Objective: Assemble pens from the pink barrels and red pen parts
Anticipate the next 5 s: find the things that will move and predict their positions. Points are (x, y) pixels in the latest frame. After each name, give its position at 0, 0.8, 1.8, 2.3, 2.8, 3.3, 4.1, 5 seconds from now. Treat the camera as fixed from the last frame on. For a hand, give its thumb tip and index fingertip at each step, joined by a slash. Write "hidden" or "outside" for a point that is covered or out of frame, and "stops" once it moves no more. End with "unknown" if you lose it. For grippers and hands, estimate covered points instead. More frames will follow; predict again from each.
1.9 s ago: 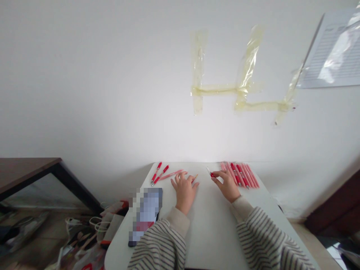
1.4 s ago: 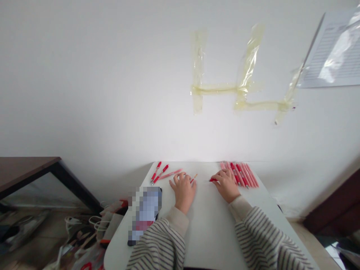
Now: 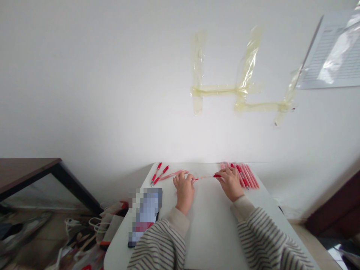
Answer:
thin red ink refill: (200, 178) (201, 181) (207, 167) stops
red pen grip and tip section: hidden (185, 214) (185, 214) (185, 214) (185, 214) (185, 214) (193, 202) (190, 184)
left hand: (192, 180)/(195, 179) (198, 182)/(200, 182) (198, 186)/(194, 174) (184, 197)/(184, 190) (194, 198)/(193, 191) (194, 178)/(194, 173) (190, 206)/(195, 193) (187, 184)/(192, 181)
right hand: (217, 176)/(215, 175) (212, 182)/(209, 181) (215, 178)/(214, 177) stops

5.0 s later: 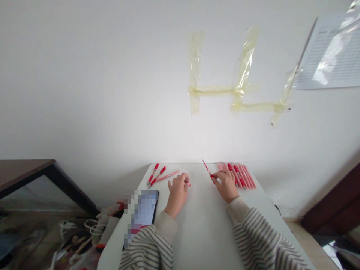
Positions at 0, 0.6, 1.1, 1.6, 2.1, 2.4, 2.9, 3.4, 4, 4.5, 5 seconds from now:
red pen barrel with clicker: (212, 176) (214, 178) (212, 179) (208, 180) (205, 182) stops
thin red ink refill: (206, 166) (202, 174) (200, 178) hidden hidden hidden hidden hidden hidden hidden hidden
left hand: (185, 185)/(189, 181) (185, 184)/(188, 179) (184, 182)/(187, 178) (189, 185)/(192, 180) (190, 186)/(194, 181) (191, 186)/(195, 184) (193, 188)/(196, 183) (194, 187)/(196, 183) (193, 186)/(196, 183) stops
right hand: (213, 177)/(212, 177) (214, 178)/(212, 177) (213, 180)/(211, 179) (209, 180)/(207, 179) (209, 181)/(206, 180) (208, 182)/(205, 181) stops

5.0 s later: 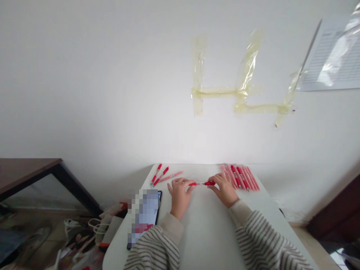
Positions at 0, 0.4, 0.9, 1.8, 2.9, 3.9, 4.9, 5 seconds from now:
red pen barrel with clicker: (207, 184) (207, 183) (207, 183) (206, 184) (219, 180) (221, 185) (219, 180) (218, 179)
left hand: (193, 186)/(195, 183) (193, 187)/(195, 183) (193, 187)/(195, 183) (191, 187)/(196, 186) (196, 193)/(197, 184) stops
right hand: (208, 185)/(208, 183) (208, 185)/(208, 182) (208, 184)/(208, 180) (209, 183)/(209, 185) (225, 170)/(220, 170) (230, 170)/(228, 179) (222, 176)/(220, 169) (220, 176)/(220, 168)

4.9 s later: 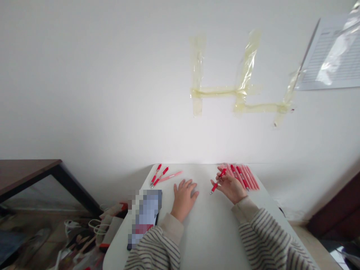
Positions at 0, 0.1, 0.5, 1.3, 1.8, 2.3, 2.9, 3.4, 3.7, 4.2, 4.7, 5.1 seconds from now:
red pen barrel with clicker: (219, 179) (219, 179) (226, 171) (245, 172) (242, 174) (247, 175) stops
pink pen: (172, 176) (172, 176) (172, 176) (172, 176) (172, 176) (172, 176) (174, 175) (177, 175) (192, 177) (203, 190) (203, 188) (202, 185)
left hand: (197, 192)/(197, 185) (197, 192)/(197, 185) (196, 193)/(197, 186) (196, 193)/(196, 185) (196, 193)/(196, 186) (197, 193)/(197, 185) (179, 182)/(180, 174) (173, 176)/(175, 177) (186, 179)/(189, 180) (199, 190)/(201, 189) (195, 190)/(197, 189) (196, 188)/(196, 187)
right hand: (222, 175)/(221, 169) (221, 176)/(221, 168) (224, 168)/(227, 161) (241, 168)/(241, 165) (237, 166)/(237, 165) (210, 189)/(202, 185) (210, 192)/(204, 188) (210, 192)/(205, 187) (212, 190)/(206, 182) (210, 189)/(206, 185) (211, 186)/(209, 185) (211, 184)/(209, 183)

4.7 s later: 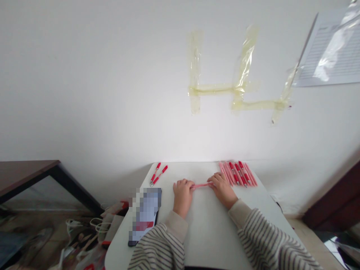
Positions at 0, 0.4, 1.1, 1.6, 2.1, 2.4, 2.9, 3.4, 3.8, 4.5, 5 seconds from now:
right hand: (209, 184)/(207, 182) (210, 182)/(207, 181) (212, 180)/(209, 180) (213, 181)/(208, 180) (213, 180)/(210, 178) (213, 179)/(212, 178) (213, 180)/(211, 175) (213, 180)/(213, 180) stops

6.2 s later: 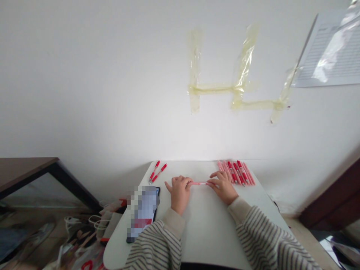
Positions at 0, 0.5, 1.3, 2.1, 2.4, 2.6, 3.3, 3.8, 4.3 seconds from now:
pink pen: (200, 183) (200, 182) (200, 182) (202, 180) (200, 178) (200, 177) (187, 175) (181, 178) (179, 178)
left hand: (191, 183)/(193, 183) (191, 182)/(193, 182) (191, 183)/(193, 182) (192, 186)/(194, 183) (190, 185)/(192, 181) (189, 184)/(190, 181) (184, 183)/(185, 181) (178, 183)/(178, 184) (175, 183)/(175, 183)
right hand: (208, 183)/(207, 182) (209, 182)/(207, 178) (209, 182)/(207, 181) (213, 178)/(211, 175) (214, 177)/(212, 174) (215, 176)/(214, 173) (213, 178)/(212, 175) stops

